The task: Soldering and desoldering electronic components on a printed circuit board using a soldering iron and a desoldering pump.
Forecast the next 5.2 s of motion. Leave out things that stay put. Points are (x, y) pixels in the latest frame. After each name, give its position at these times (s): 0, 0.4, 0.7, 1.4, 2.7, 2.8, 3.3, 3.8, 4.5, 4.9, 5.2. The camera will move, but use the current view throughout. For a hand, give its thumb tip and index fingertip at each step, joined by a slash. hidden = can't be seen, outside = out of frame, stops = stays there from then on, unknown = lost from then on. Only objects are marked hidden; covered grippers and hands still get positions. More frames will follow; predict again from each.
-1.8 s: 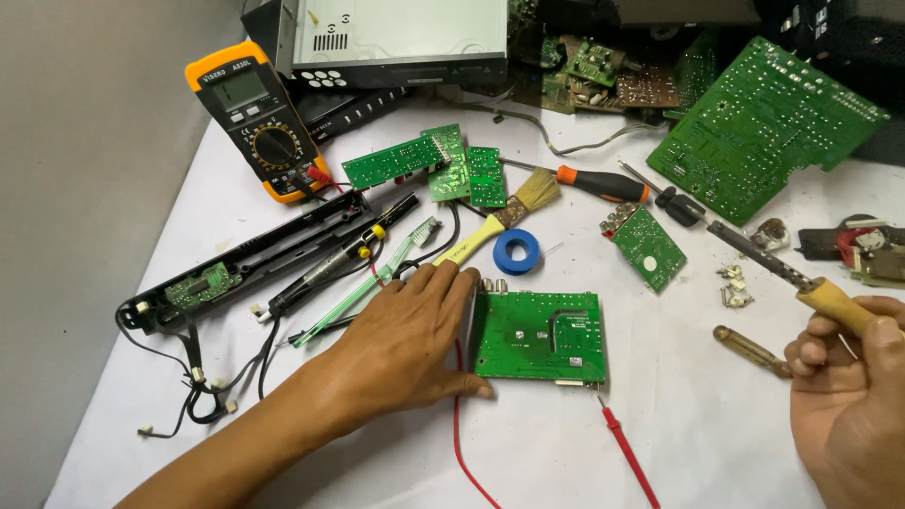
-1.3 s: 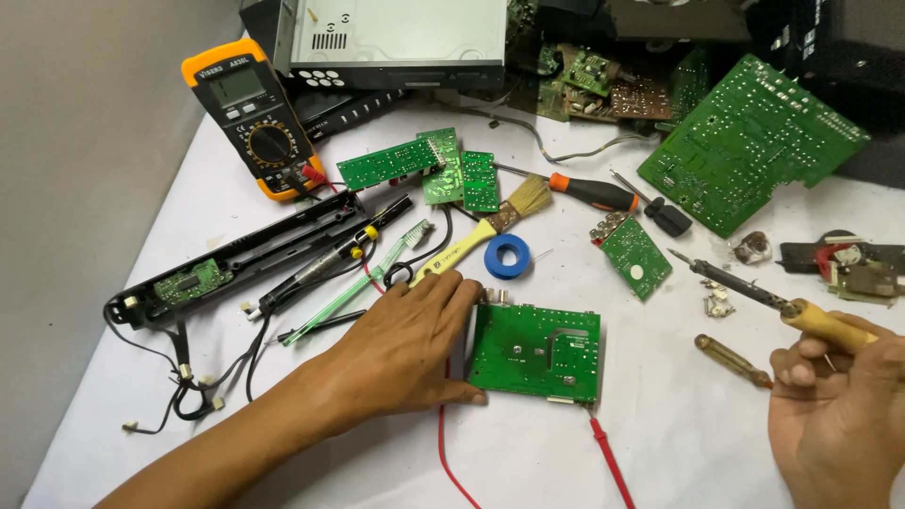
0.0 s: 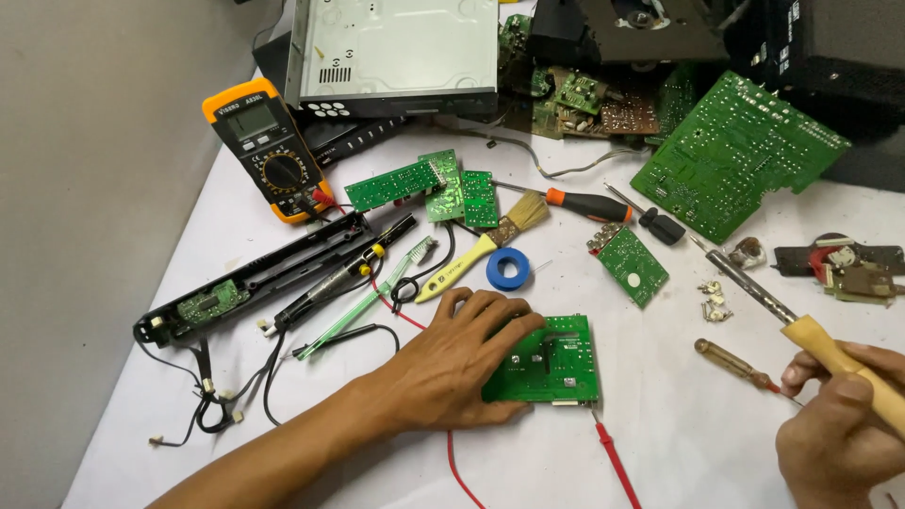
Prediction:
soldering iron with wooden handle: (797, 328) (783, 328) (808, 324) (856, 299) (821, 306) (822, 305) (810, 303) (811, 300) (792, 306) stops
wide green circuit board with connectors: (537, 359) (533, 345) (531, 339) (527, 303) stops
long narrow green circuit board: (392, 185) (392, 185) (392, 185) (392, 185) (457, 221) (469, 234) (398, 168) (511, 141) (493, 144) stops
small green rectangular circuit board: (479, 199) (479, 199) (479, 199) (479, 199) (479, 199) (479, 199) (479, 199) (479, 198) (478, 197) (476, 197) (486, 170)
left hand: (530, 411)/(544, 324) (524, 396)/(533, 300) (520, 385)/(532, 300) (518, 344)/(513, 280) (441, 252)/(416, 198) (456, 265)/(428, 212) (394, 190)/(375, 178) (498, 136)/(516, 140) (470, 235)/(469, 160) (472, 236)/(465, 167) (484, 195)/(462, 153)
right hand: (857, 371)/(848, 353) (847, 368)/(831, 354) (856, 361)/(847, 342) (900, 336)/(881, 322) (876, 358)/(840, 326) (886, 368)/(844, 320) (874, 331)/(847, 325) (881, 339)/(857, 318) (858, 348)/(842, 325) (856, 349)/(838, 323) (864, 348)/(840, 323)

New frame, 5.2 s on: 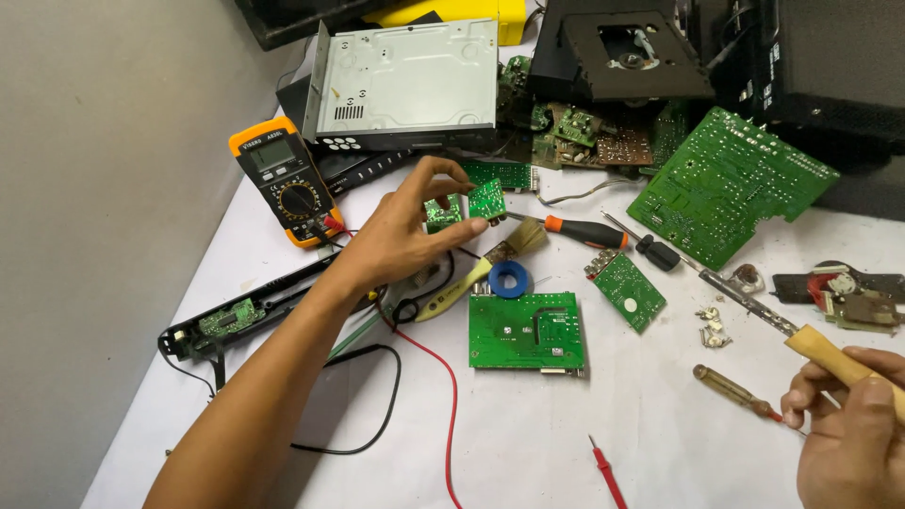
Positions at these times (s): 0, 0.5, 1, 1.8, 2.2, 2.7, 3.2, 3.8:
soldering iron with wooden handle: (799, 336) (801, 335) (797, 333) (798, 342) (797, 344) (803, 343) (818, 343) (800, 348)
small green rectangular circuit board: (486, 202) (477, 235) (501, 293) (545, 376) (548, 382) (554, 399) (544, 419) (544, 419)
black and yellow desoldering pump: (356, 294) (356, 294) (356, 294) (356, 294) (356, 294) (356, 294) (356, 294) (378, 292)
left hand: (484, 227)/(464, 186) (435, 217)/(463, 230) (462, 294)/(488, 291) (537, 425)/(484, 365) (537, 432)/(483, 371) (544, 449)/(513, 389) (504, 420)/(487, 379) (373, 311)/(350, 297)
right hand: (875, 385)/(849, 358) (877, 383)/(851, 356) (868, 386)/(846, 353) (870, 391)/(845, 365) (865, 395)/(845, 363) (872, 397)/(850, 363) (887, 420)/(848, 373) (874, 398)/(849, 365)

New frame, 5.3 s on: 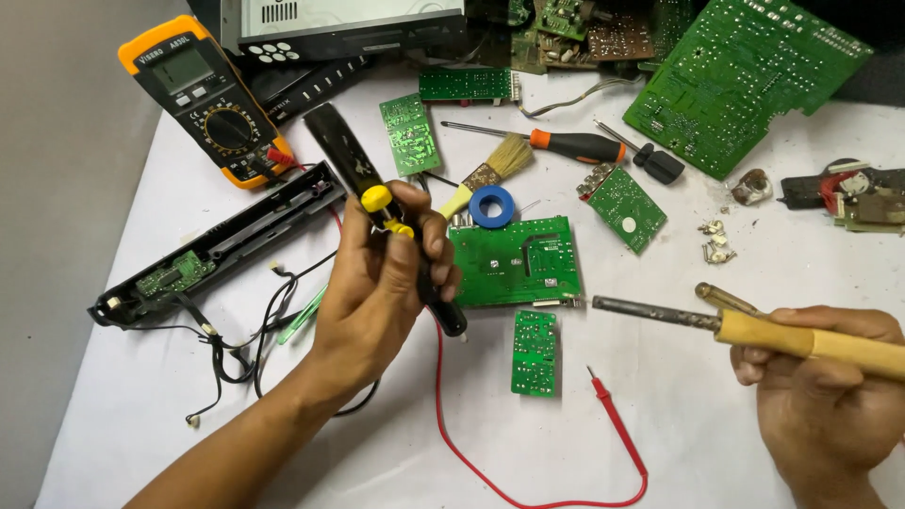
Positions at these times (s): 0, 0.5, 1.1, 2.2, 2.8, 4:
soldering iron with wooden handle: (727, 325) (710, 351) (694, 354) (704, 363) (689, 360) (691, 367)
black and yellow desoldering pump: (386, 218) (388, 222) (414, 248) (415, 245) (397, 235) (402, 241)
left hand: (405, 237)/(417, 203) (406, 243)/(419, 235) (438, 270)/(435, 257) (430, 269)/(435, 255) (407, 256)/(419, 241) (414, 264)/(429, 247)
right hand: (836, 368)/(795, 326) (793, 352)/(773, 349) (769, 348)/(757, 351) (790, 359)/(773, 363) (768, 368)/(750, 355) (774, 374)/(762, 363)

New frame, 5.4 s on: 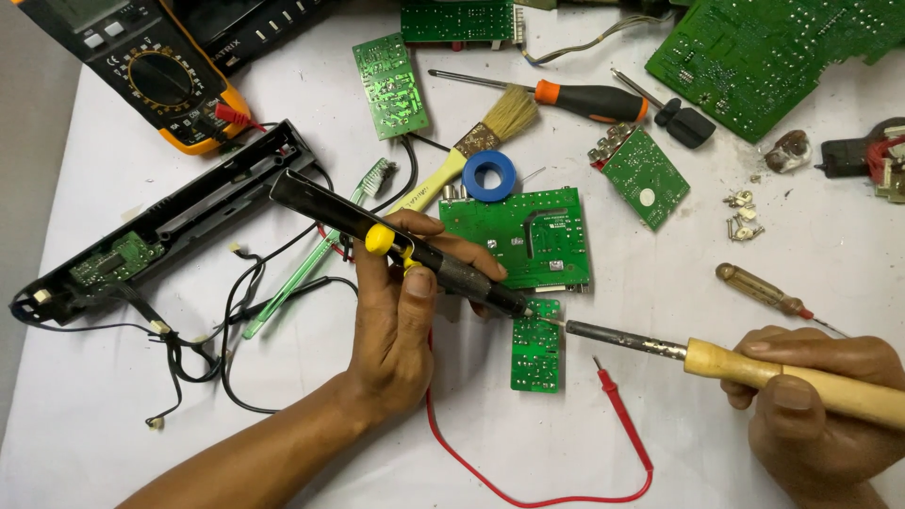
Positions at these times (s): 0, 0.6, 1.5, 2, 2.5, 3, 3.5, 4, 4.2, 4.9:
soldering iron with wooden handle: (693, 356) (692, 354) (690, 355) (691, 352) (692, 353) (708, 353) (694, 346) (696, 345) (701, 338) (679, 342)
black and yellow desoldering pump: (400, 246) (401, 245) (400, 245) (402, 250) (400, 278) (345, 324) (359, 228) (366, 239) stops
left hand: (419, 272)/(434, 243) (419, 272)/(435, 243) (419, 272)/(435, 243) (427, 279)/(438, 249) (445, 319)/(449, 263) (409, 362)/(426, 290) (378, 255)/(396, 228) (393, 271)/(407, 235) (394, 272)/(406, 232) (401, 270)/(413, 233)
right hand: (781, 378)/(767, 356) (782, 375)/(761, 349) (782, 376)/(760, 349) (783, 375)/(766, 349) (783, 376)/(763, 350) (808, 381)/(782, 355) (785, 358)/(761, 340) (788, 358)/(767, 339) (792, 352)/(767, 342) (763, 358)/(745, 338)

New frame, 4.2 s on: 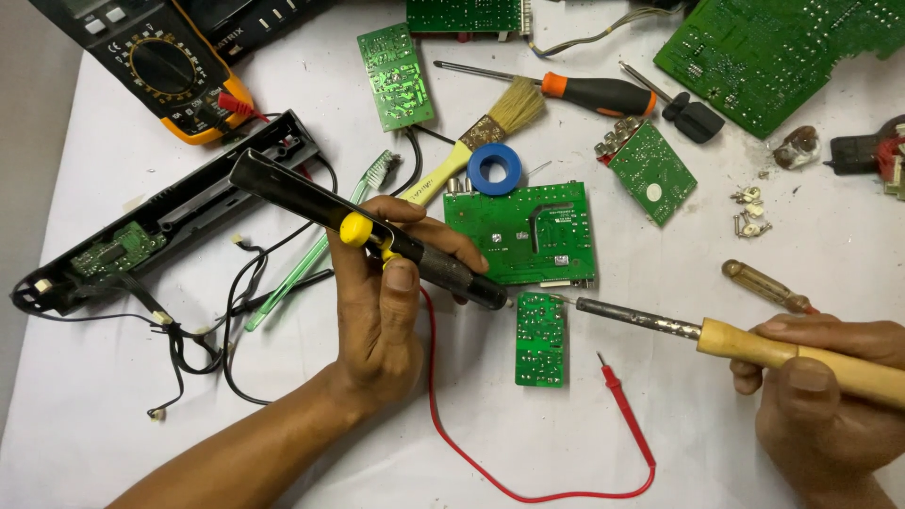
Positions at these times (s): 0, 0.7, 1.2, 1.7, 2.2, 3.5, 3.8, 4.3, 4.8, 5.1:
soldering iron with wooden handle: (706, 335) (684, 339) stops
right hand: (799, 350)/(773, 340) (769, 355)/(750, 336) (760, 359)/(743, 336) (759, 361)/(744, 336) (770, 354)/(753, 333) (779, 369)/(763, 334) (773, 365)/(759, 336) (771, 365)/(753, 335) (771, 361)/(756, 335) (771, 369)/(758, 335)

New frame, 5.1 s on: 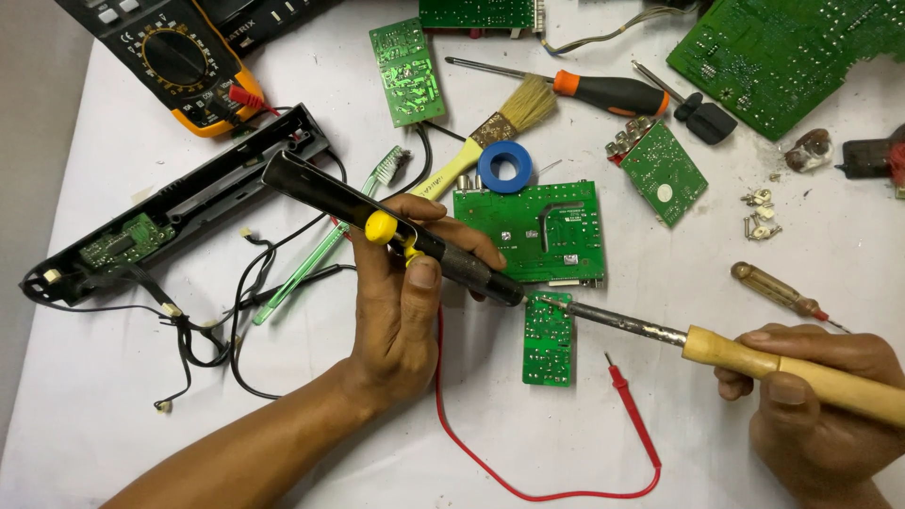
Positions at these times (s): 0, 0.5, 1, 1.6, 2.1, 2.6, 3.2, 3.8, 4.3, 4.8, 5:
soldering iron with wooden handle: (690, 344) (711, 343) (693, 344) (693, 346) (722, 344) outside outside stops
right hand: (781, 373)/(767, 339) (810, 379)/(785, 341) (778, 362)/(758, 340) (779, 375)/(765, 342) (832, 386)/(807, 350) outside outside outside outside outside outside

